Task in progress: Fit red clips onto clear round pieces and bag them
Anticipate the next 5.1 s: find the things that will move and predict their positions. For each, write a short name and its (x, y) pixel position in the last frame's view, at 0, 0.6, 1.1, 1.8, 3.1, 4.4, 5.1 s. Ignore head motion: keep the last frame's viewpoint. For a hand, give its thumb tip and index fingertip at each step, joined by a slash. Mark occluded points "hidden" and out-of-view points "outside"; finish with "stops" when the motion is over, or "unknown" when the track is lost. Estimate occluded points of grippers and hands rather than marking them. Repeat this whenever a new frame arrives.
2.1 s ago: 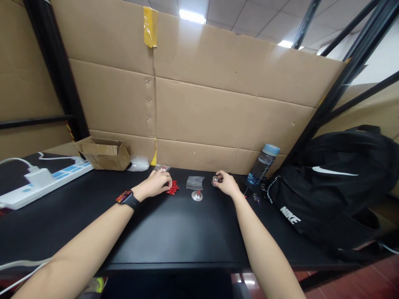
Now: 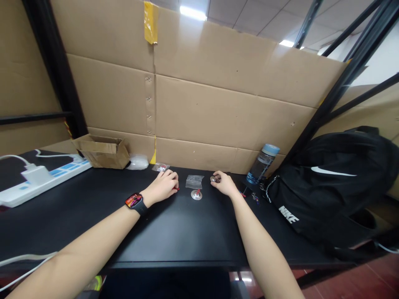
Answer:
clear round piece: (215, 178) (215, 177) (214, 177) (201, 171) (187, 177) (187, 193) (185, 197)
small red clip: hidden (184, 192) (183, 195) (190, 181) (185, 179) (188, 189) (185, 193)
left hand: (177, 189)/(177, 190) (183, 191)/(181, 194) (185, 196)/(183, 197) (189, 182)/(189, 181) (184, 177)/(186, 177) (187, 196)/(188, 191) (186, 194)/(187, 195)
right hand: (213, 184)/(213, 176) (213, 182)/(213, 175) (212, 183)/(213, 175) (200, 179)/(203, 165) (187, 186)/(194, 170) (191, 188)/(188, 189) (199, 194)/(197, 193)

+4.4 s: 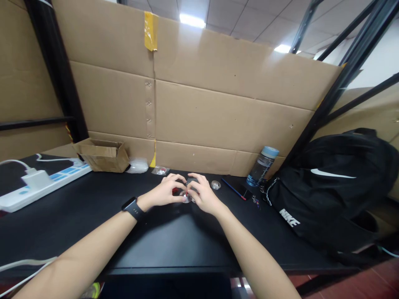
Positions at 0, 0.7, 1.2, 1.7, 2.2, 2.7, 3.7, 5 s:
clear round piece with red clip: hidden (196, 198) (194, 190) (190, 187) (193, 185) (206, 181) (206, 194) (200, 189)
clear round piece: (186, 197) (185, 201) (186, 189) (187, 187) (191, 185) (204, 181) (204, 194) (198, 190)
small red clip: (188, 193) (185, 197) (184, 186) (186, 183) (188, 184) hidden hidden hidden
small clear plastic bag: (194, 185) (194, 185) (194, 185) (194, 185) (194, 185) (194, 185) (196, 190) (198, 195)
left hand: (186, 199)/(187, 194) (186, 197)/(186, 199) (183, 187)/(184, 188) (186, 184)/(186, 184) (188, 190)/(190, 188) (192, 204)/(194, 195) (194, 210)/(201, 204) (194, 206)/(198, 205)
right hand: (190, 191)/(188, 193) (198, 197)/(196, 197) (198, 190)/(197, 193) (191, 183)/(192, 185) (195, 182)/(193, 176) (204, 187)/(202, 178) (206, 205)/(202, 194) (197, 193)/(196, 185)

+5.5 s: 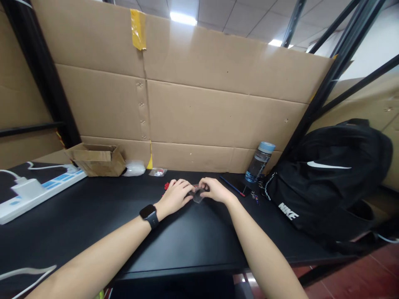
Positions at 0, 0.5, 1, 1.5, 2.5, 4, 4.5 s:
small clear plastic bag: (196, 194) (194, 188) (196, 193) (196, 195) (195, 196) (171, 172) (171, 171)
left hand: (192, 196)/(194, 193) (185, 190)/(186, 186) (187, 193)/(192, 195) (188, 199)/(191, 197) (189, 197)/(191, 195) (162, 181)/(164, 181) (167, 194)/(166, 196)
right hand: (203, 195)/(201, 189) (201, 191)/(200, 183) (202, 191)/(196, 191) (197, 202)/(196, 194) (201, 194)/(204, 197) (185, 171)/(181, 171) (213, 182)/(212, 176)

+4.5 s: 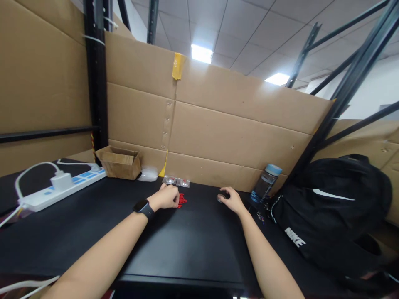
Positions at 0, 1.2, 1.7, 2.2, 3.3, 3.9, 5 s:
clear round piece: (222, 196) (221, 199) (217, 191) (198, 195) (198, 194) (198, 195) (204, 213)
small red clip: hidden (186, 192) (192, 193) (194, 195) (194, 197) (195, 199) (205, 211)
left hand: (177, 206)/(176, 208) (185, 190)/(185, 193) (191, 191)/(191, 192) (193, 194)/(195, 195) (193, 195)/(195, 196) (197, 197)/(198, 193) (183, 208)/(181, 211)
right hand: (220, 200)/(220, 193) (221, 202)/(219, 198) (215, 196)/(215, 190) (197, 203)/(199, 190) (197, 202)/(199, 193) (199, 198)/(198, 201) (220, 204)/(218, 197)

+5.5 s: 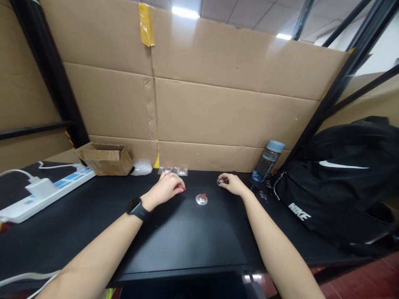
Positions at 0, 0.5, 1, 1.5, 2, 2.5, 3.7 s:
clear round piece: (221, 180) (200, 174) (193, 181) stops
small red clip: (184, 189) (187, 183) (190, 182) (191, 182) (192, 183) (192, 183) (193, 179)
left hand: (184, 189)/(183, 190) (187, 184)/(187, 185) (190, 181)/(191, 181) (191, 182)/(193, 182) (192, 182)/(192, 182) (192, 183)/(193, 184) (191, 192)/(196, 180)
right hand: (222, 185)/(218, 181) (202, 183)/(200, 172) (192, 190)/(199, 180) (192, 188)/(197, 182) (197, 184)/(193, 182) (198, 186)/(196, 187) (200, 187)/(199, 189)

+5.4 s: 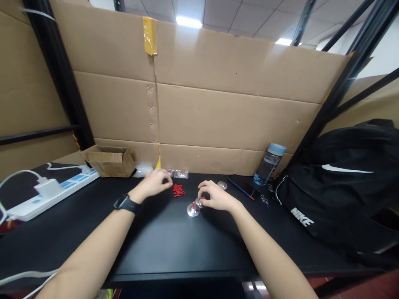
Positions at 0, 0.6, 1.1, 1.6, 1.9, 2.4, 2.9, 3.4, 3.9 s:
clear round piece: (199, 202) (200, 203) (200, 203) (205, 202) (206, 202) (198, 187) (196, 186) (205, 184) (208, 193)
small red clip: hidden (203, 201) (203, 199) (202, 194) (201, 191) (199, 185) (199, 184) (204, 181) (210, 192)
clear round piece: (193, 210) (193, 210) (193, 210) (191, 209) (191, 209) (192, 187) (193, 186) (203, 184) (205, 193)
small red clip: (194, 206) (194, 206) (193, 205) (192, 206) (191, 206) (191, 186) (191, 185) hidden hidden
small clear plastic bag: hidden (144, 171) (201, 182) (201, 182) (201, 182) (201, 182) (201, 182) (201, 182) (204, 193)
left hand: (173, 183)/(171, 185) (143, 171)/(142, 171) (193, 199)/(195, 201) (195, 206)/(193, 208) (194, 206)/(194, 210) (189, 187)/(188, 189) (192, 186)/(191, 187) (192, 199)/(194, 190) (199, 211)/(200, 203)
right hand: (202, 202)/(199, 201) (205, 200)/(202, 196) (202, 204)/(199, 201) (209, 200)/(206, 201) (211, 199)/(209, 202) (202, 187)/(202, 190) (197, 184)/(197, 184) (204, 184)/(200, 178) (208, 200)/(200, 191)

